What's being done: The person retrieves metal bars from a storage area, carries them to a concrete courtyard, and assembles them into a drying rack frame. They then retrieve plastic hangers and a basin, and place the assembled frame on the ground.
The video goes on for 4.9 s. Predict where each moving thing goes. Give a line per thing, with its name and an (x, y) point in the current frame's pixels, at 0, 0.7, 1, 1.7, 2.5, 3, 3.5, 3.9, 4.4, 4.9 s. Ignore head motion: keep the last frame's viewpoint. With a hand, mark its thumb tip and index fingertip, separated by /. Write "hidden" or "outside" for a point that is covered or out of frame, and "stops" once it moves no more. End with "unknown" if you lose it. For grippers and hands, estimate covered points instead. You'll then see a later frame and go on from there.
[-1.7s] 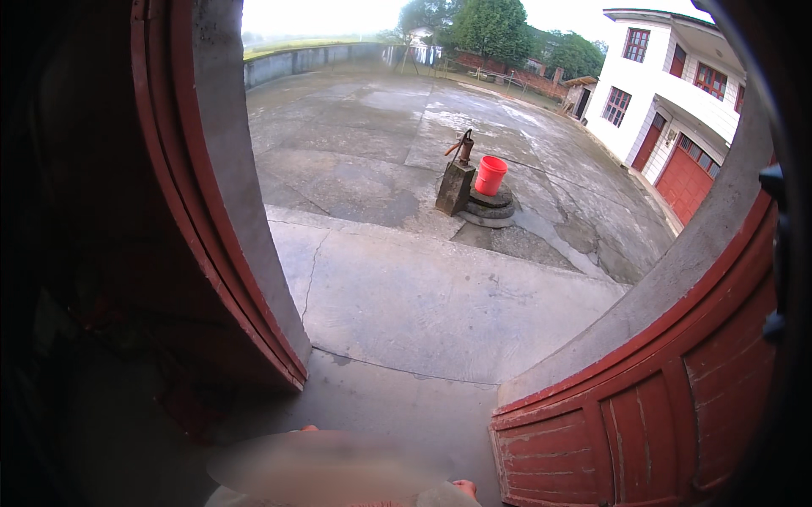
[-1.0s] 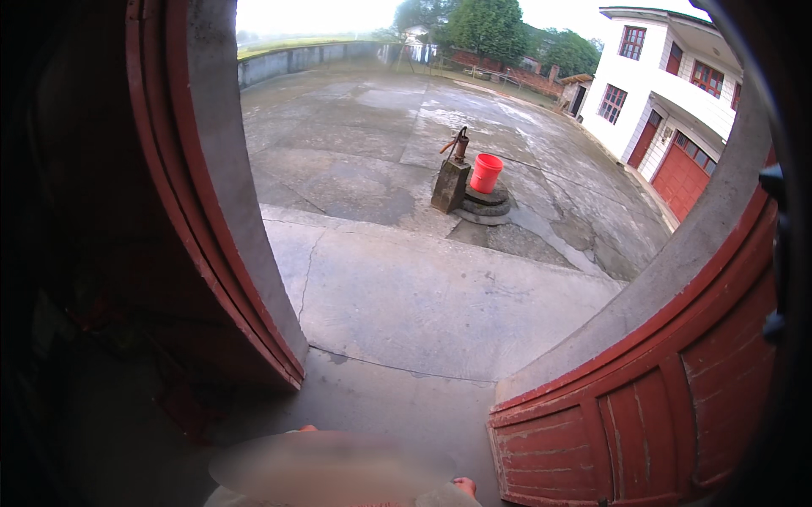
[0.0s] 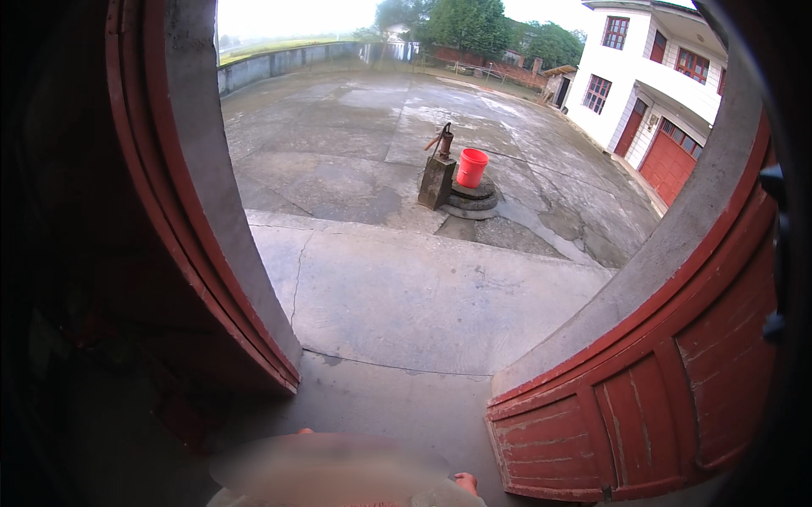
left hand: (319, 437)/(315, 442) (318, 438)/(314, 442) (319, 437)/(314, 442) (319, 438)/(315, 443) (323, 420)/(318, 426) (333, 404)/(330, 411) (366, 360)/(363, 369) (387, 332)/(380, 338) (440, 243)/(436, 247) (473, 227)/(472, 231)
right hand: (456, 481)/(454, 475) (450, 478)/(450, 478) (450, 478)/(451, 479) (453, 475)/(454, 477) (452, 444)/(453, 443) (458, 401)/(459, 401) (486, 371)/(485, 371) (501, 341)/(500, 341) (527, 299)/(526, 302) (551, 266)/(549, 268)

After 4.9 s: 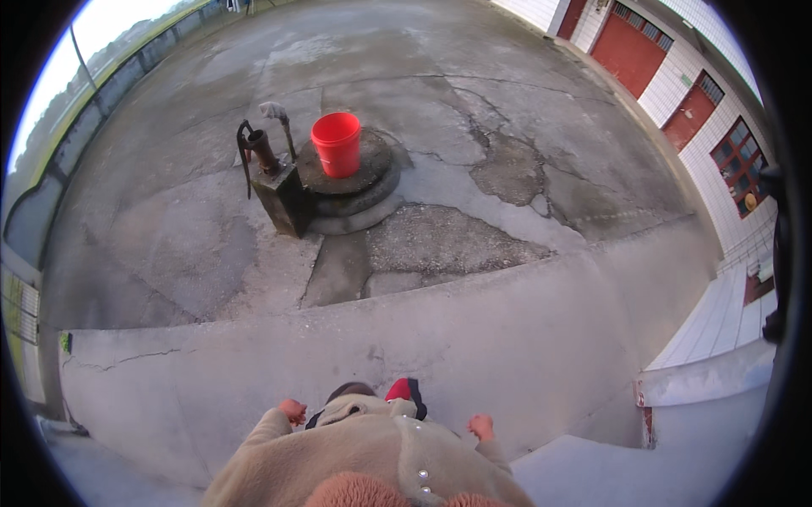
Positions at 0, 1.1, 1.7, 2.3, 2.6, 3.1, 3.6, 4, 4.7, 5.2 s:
left hand: (305, 406)/(305, 415) (382, 212)/(380, 218) (403, 143)/(402, 146) (413, 89)/(411, 92) (416, 78)/(416, 82) (407, 58)/(407, 58) (414, 42)/(415, 43) (405, 30)/(406, 32) (409, 19)/(409, 18) (406, 11)/(406, 11)
right hand: (469, 419)/(466, 420) (501, 236)/(501, 241) (480, 114)/(478, 114) (485, 92)/(484, 94) (467, 60)/(465, 61) (451, 43)/(450, 44) (436, 23)/(435, 24) (433, 15)/(433, 16) (434, 8)/(435, 9) (443, 11)/(444, 12)

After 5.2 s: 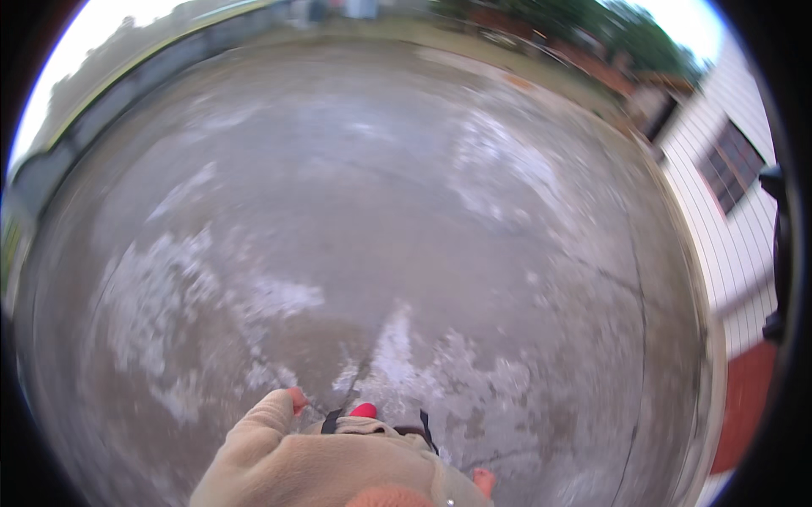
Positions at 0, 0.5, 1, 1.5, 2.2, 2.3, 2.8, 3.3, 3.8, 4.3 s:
left hand: (306, 403)/(301, 409) (428, 320)/(423, 326) (495, 251)/(490, 254) (557, 204)/(555, 206) (582, 180)/(579, 180) (589, 172)/(586, 173) (593, 166)/(593, 166) (597, 143)/(597, 142) (606, 137)/(605, 137) (611, 134)/(610, 133)
right hand: (475, 471)/(476, 471) (551, 386)/(550, 389) (603, 300)/(601, 306) (620, 279)/(619, 280) (631, 200)/(629, 200) (629, 194)/(628, 194) (636, 184)/(635, 184) (638, 178)/(636, 178) (639, 172)/(640, 174) (644, 156)/(644, 158)

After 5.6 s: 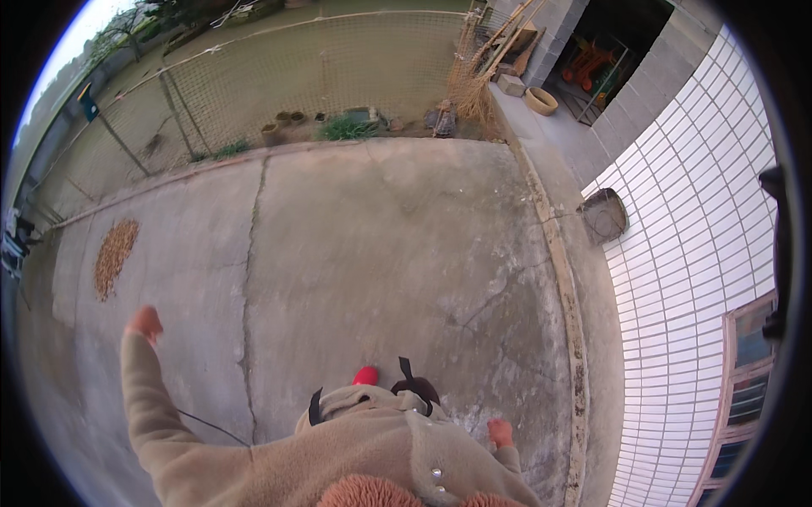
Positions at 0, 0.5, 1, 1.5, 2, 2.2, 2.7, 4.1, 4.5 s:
left hand: (158, 333)/(156, 334) (582, 67)/(592, 84) (553, 19)/(561, 24) (574, 26)/(578, 30) (587, 28)/(591, 33) (589, 21)/(592, 27) (608, 29)/(613, 35) (671, 109)/(672, 111) (678, 119)/(678, 121)
right hand: (487, 424)/(487, 425) (523, 308)/(524, 311) (547, 206)/(546, 208) (560, 177)/(558, 179) (566, 123)/(565, 124) (574, 114)/(573, 116) (595, 111)/(595, 113) (662, 154)/(661, 157) (675, 156)/(674, 158)

